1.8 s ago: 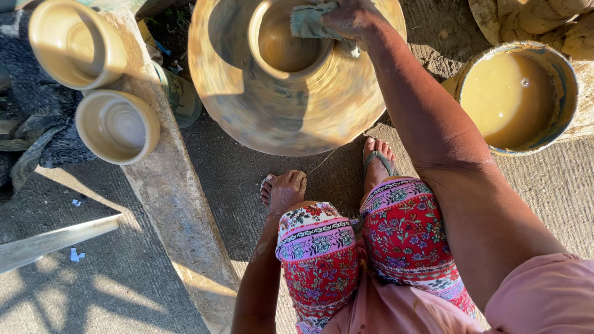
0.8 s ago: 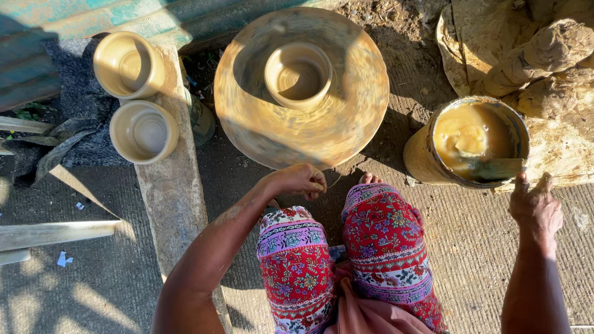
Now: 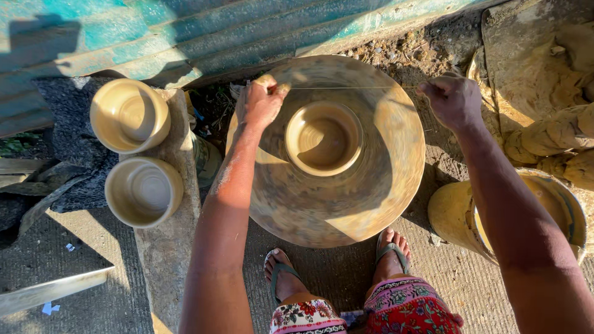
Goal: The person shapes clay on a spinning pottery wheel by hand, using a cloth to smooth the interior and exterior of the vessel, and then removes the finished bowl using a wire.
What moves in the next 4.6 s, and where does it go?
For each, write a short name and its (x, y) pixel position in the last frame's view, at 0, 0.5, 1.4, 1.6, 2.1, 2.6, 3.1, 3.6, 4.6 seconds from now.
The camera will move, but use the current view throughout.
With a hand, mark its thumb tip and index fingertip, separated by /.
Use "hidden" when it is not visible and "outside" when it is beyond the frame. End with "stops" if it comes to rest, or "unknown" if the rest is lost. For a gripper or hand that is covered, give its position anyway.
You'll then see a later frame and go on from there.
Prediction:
round pottery wheel: (325, 151) (325, 151) (325, 148) (320, 141) (319, 139) (306, 141) stops
wet clay bowl: (324, 138) (324, 138) (324, 138) (324, 138) (322, 128) (323, 128) (314, 111) (236, 159) (168, 258)
left hand: (286, 85)/(276, 91) (261, 157)/(258, 155) (261, 209)/(249, 200) (246, 178)/(238, 175) (299, 172)/(253, 147) (320, 169)/(291, 125) (326, 162)/(285, 122) (211, 268)/(216, 236) (155, 317)/(172, 289)
right hand: (422, 85)/(425, 89) (383, 116)/(393, 119) (383, 185)/(399, 149) (344, 186)/(364, 132) (333, 172)/(349, 112) (333, 172)/(347, 112) (360, 109)/(335, 100) (270, 157)/(260, 155) (195, 224)/(180, 232)

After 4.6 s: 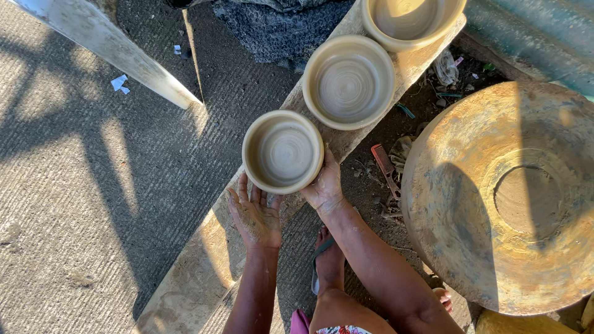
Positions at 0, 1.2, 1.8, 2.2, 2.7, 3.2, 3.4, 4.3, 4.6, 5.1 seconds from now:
round pottery wheel: (520, 198) (520, 198) (520, 198) (520, 198) (520, 198) (535, 236) (547, 238) (545, 244) (535, 252) (547, 254)
wet clay bowl: (283, 152) (348, 202) stops
lump of clay: outside outside outside outside outside outside outside (587, 261) (587, 261) (571, 253)
left hand: (228, 190)/(246, 173) (372, 185)/(365, 166) (458, 202)/(440, 179) unknown
right hand: (324, 144)/(301, 134) (440, 227)/(467, 176) outside outside outside outside (552, 263)/outside outside (583, 195)/outside (567, 202)/outside

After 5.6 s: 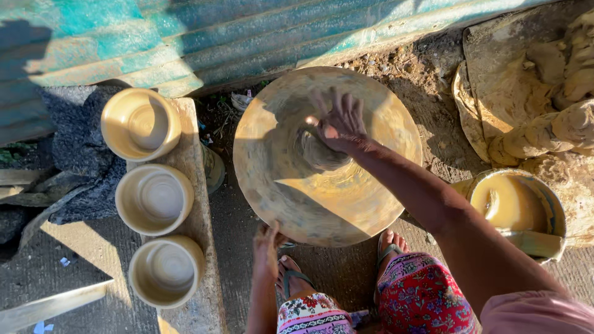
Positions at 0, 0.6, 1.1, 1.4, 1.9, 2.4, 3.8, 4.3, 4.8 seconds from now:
left hand: (279, 227)/(273, 225) (260, 207)/(247, 201) (258, 203)/(240, 199) (250, 196)/(242, 194) (282, 229)/(267, 221) (261, 216)/(248, 211) (260, 212)/(258, 208) (275, 222)/(268, 216) (277, 221)/(266, 216)
right hand: (306, 127)/(307, 92) (306, 127)/(304, 94) (302, 130)/(299, 97) (318, 140)/(323, 110) (323, 147)/(334, 128) (318, 143)/(326, 117) (318, 140)/(320, 115) (317, 145)/(315, 111) (321, 143)/(315, 112)

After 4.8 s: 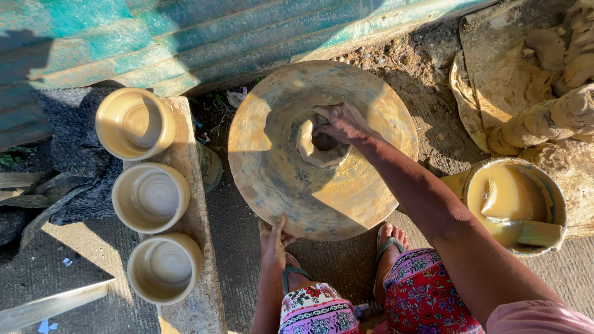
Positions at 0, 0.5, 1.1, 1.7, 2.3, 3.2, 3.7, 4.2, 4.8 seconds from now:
lump of clay: (323, 140) (323, 141) (322, 138) (321, 133) (320, 135) (314, 128) (311, 130) (320, 132) (320, 132)
left hand: (276, 215)/(265, 210) (280, 219)/(272, 216) (262, 194)/(245, 192) (265, 193)/(246, 189) (276, 211)/(264, 209) (289, 247)/(285, 236) (266, 230)/(263, 219) (235, 207)/(238, 196) (307, 157)/(295, 129)
right hand: (319, 135)/(313, 104) (317, 138)/(308, 98) (321, 135)/(305, 96) (318, 135)/(313, 88) (319, 135)/(332, 81) (319, 129)/(339, 77) (328, 128)/(350, 72) outside (533, 257)/(519, 238)

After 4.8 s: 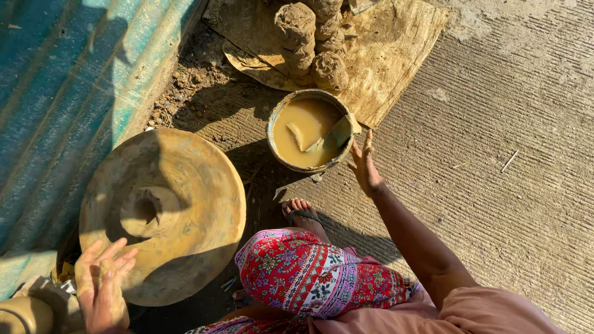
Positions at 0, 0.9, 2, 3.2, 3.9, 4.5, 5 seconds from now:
round pottery wheel: (162, 217) (162, 217) (162, 217) (162, 217) (191, 207) (195, 195) (206, 199)
muddy green cloth: (340, 133) (308, 124) (292, 128) (211, 139) (141, 173) (162, 194) (171, 192)
lump of clay: (149, 212) (149, 212) (149, 212) (149, 212) (149, 212) (158, 212) (171, 211)
left hand: (109, 261)/(98, 245) (305, 132)/(302, 110) (280, 126)/(283, 115) (193, 105)/(177, 87) (146, 277)/(124, 289) (148, 277)/(159, 275) (159, 277)/(153, 279)
right hand: (373, 145)/(373, 130) (317, 145)/(300, 140) (308, 156)/(294, 142) (283, 157)/(265, 152) (135, 149)/(115, 147) (170, 210)/(145, 194) (179, 207)/(155, 195)

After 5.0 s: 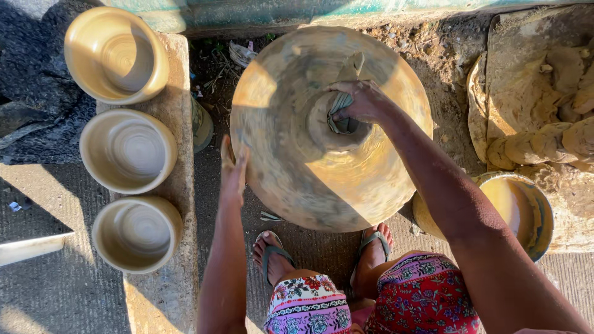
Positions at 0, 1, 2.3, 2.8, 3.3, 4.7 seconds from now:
muddy green cloth: (343, 100) (349, 97) (350, 90) (347, 90) (347, 89) (348, 96)
lump of clay: (339, 121) (344, 115) (341, 108) (337, 113) (337, 114) (340, 122)
left hand: (251, 147)/(230, 137) (257, 165)/(243, 168) (300, 215)/(285, 204) (240, 154)/(231, 154) (226, 81)/(228, 82) (230, 118)/(231, 122)
right hand: (336, 120)/(329, 86) (341, 114)/(341, 82) (343, 101)/(344, 77) (339, 102)/(340, 79) (342, 98)/(338, 76) (350, 102)/(348, 81)

